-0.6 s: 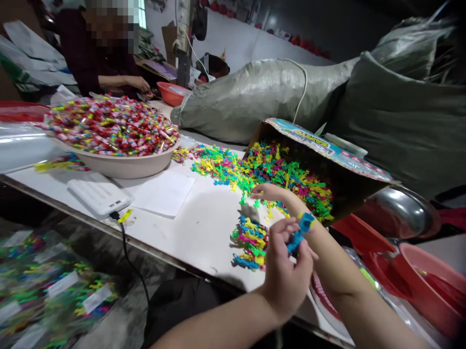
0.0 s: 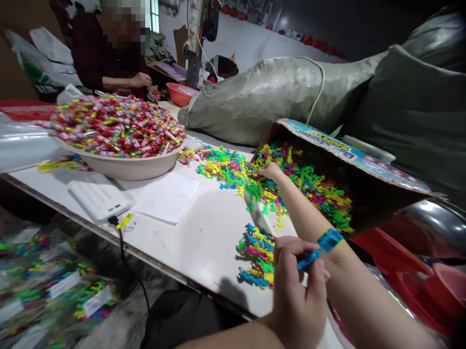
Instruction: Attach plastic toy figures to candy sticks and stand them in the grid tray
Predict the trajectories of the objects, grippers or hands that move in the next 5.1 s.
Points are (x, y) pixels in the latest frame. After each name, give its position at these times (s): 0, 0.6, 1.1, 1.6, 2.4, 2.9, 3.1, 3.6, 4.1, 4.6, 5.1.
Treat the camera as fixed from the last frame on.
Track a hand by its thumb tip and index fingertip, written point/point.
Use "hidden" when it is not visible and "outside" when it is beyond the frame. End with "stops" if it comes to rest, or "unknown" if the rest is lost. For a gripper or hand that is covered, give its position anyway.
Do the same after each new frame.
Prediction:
blue toy figure: (319, 251) (316, 255) (332, 269) (353, 286) (272, 230) (212, 252) (203, 270) hidden outside outside (215, 262)
multicolored candy stick: hidden (348, 249) (356, 281) (368, 291) (297, 222) (234, 247) (237, 252) outside outside outside (231, 249)
left hand: (314, 263)/(316, 252) (322, 257)/(307, 244) (337, 273)/(319, 260) (349, 286)/(338, 275) (278, 233)/(266, 226) (216, 254)/(210, 249) (210, 271)/(201, 267) outside outside outside (220, 264)/(213, 265)
right hand: (253, 172)/(260, 175) (373, 257)/(364, 247) (365, 289)/(358, 277) (386, 299)/(372, 286) outside unknown

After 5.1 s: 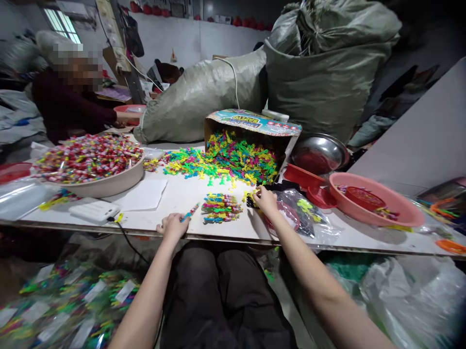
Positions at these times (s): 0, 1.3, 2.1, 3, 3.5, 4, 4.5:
yellow toy figure: hidden hidden (230, 244) (221, 285) (230, 288) (231, 289) (231, 292)
multicolored candy stick: hidden hidden (241, 262) (261, 289) stops
left hand: (189, 218)/(186, 221) (173, 162)/(173, 164) (236, 259)/(238, 261) (228, 284)/(219, 277) (237, 287)/(227, 282) (239, 287)/(228, 284) (240, 290)/(230, 285)
right hand: (254, 197)/(256, 191) (249, 227)/(247, 221) (239, 248)/(235, 247) (254, 291)/(254, 281) (255, 286)/(254, 279) (256, 286)/(254, 280) (251, 288)/(252, 281)

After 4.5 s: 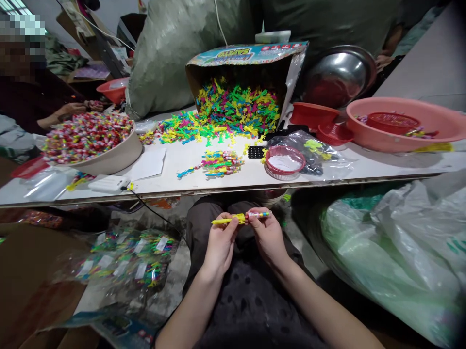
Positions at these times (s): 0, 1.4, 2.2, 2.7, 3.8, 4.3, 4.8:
yellow toy figure: (229, 220) (206, 151) (204, 150) hidden hidden hidden hidden
multicolored candy stick: (258, 215) (223, 151) hidden hidden hidden hidden hidden
yellow toy figure: hidden hidden hidden hidden (183, 209) (178, 211) (169, 210)
left hand: (237, 218)/(231, 218) (211, 219)/(207, 230) (213, 221)/(208, 230) (209, 222)/(204, 231) (173, 196)/(184, 200) (170, 204)/(171, 206) (152, 202)/(153, 203)
right hand: (249, 217)/(251, 213) (219, 154)/(219, 153) (257, 181)/(250, 185) (255, 157)/(258, 151) (155, 137)/(153, 139) (149, 143)/(153, 143) (150, 135)/(154, 138)

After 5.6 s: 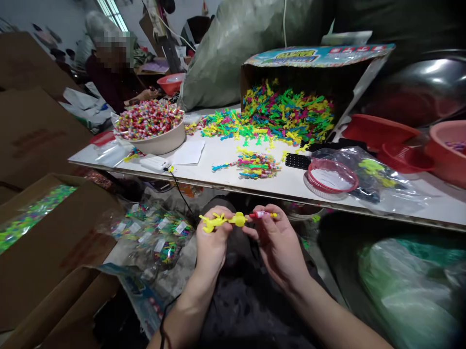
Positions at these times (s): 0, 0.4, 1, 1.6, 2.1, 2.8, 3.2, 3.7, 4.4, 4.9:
yellow toy figure: (222, 222) (220, 221) (222, 219) (226, 218) (234, 207) (249, 156) (247, 154) hidden hidden hidden
multicolored candy stick: (264, 215) (263, 218) (261, 215) (259, 218) (257, 212) (265, 160) hidden hidden hidden hidden
left hand: (232, 222)/(231, 217) (235, 221)/(231, 219) (233, 216)/(228, 212) (236, 217)/(233, 213) (234, 214)/(239, 214) (232, 223)/(240, 218) (231, 225)/(239, 220) (233, 212)/(245, 214) (179, 186)/(184, 190) (176, 186)/(180, 189)
right hand: (263, 212)/(266, 208) (265, 218)/(266, 210) (259, 218)/(263, 209) (253, 220)/(255, 215) (251, 213)/(253, 211) (264, 161)/(263, 161) (276, 142)/(275, 140) (273, 138)/(277, 131) (205, 131)/(205, 132) (209, 131)/(210, 133)

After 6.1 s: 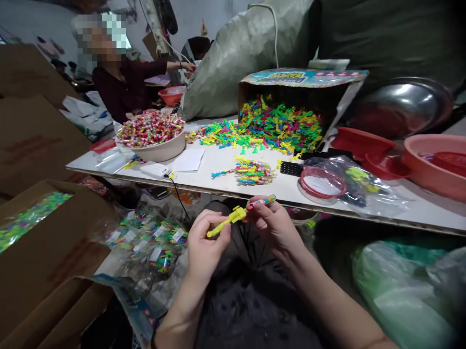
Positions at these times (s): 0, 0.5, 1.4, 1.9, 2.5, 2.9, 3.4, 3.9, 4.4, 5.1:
yellow toy figure: (227, 222) (240, 235) (235, 227) (233, 217) (251, 191) (256, 173) (245, 162) hidden hidden hidden
multicolored candy stick: (261, 203) (278, 214) (268, 212) (263, 209) (273, 193) (278, 176) (259, 160) hidden hidden hidden
left hand: (227, 223)/(227, 224) (242, 240)/(243, 238) (235, 232)/(237, 228) (226, 221)/(227, 219) (245, 187)/(245, 187) (252, 170)/(248, 174) (208, 158)/(209, 155) (202, 161)/(205, 159) stops
right hand: (254, 203)/(252, 201) (275, 218)/(269, 214) (256, 218)/(256, 213) (255, 209)/(254, 206) (271, 188)/(267, 189) (275, 174)/(271, 176) (257, 154)/(258, 148) (220, 126)/(224, 124) (221, 129)/(223, 125) (216, 128)/(218, 129)

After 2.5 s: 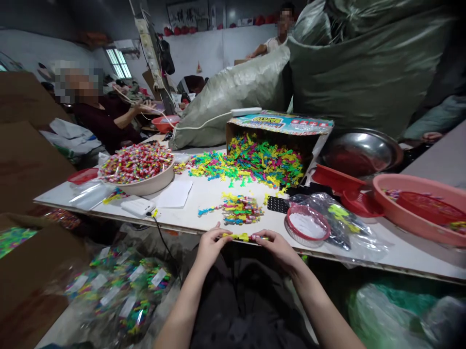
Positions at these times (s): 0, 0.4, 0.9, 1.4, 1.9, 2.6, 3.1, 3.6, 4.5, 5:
yellow toy figure: (237, 237) (242, 216) (232, 200) hidden hidden hidden hidden hidden hidden hidden
multicolored candy stick: (259, 238) (264, 219) (246, 199) hidden hidden hidden hidden hidden hidden hidden
pink toy figure: hidden hidden hidden hidden hidden hidden hidden hidden (206, 209) (224, 221)
multicolored candy stick: hidden hidden hidden hidden hidden hidden hidden hidden (224, 214) (260, 221)
left hand: (230, 235)/(230, 233) (237, 215)/(233, 218) (194, 194)/(196, 191) (188, 196)/(192, 193) (188, 196)/(192, 194) (188, 196)/(192, 193) (188, 197)/(192, 194) (188, 197)/(192, 193) (212, 205)/(219, 204) (235, 221)/(235, 216)
right hand: (255, 237)/(252, 236) (260, 220)/(257, 219) (244, 193)/(244, 186) (209, 160)/(212, 157) (210, 162)/(212, 157) (205, 161)/(207, 161) (200, 154)/(203, 159) unknown

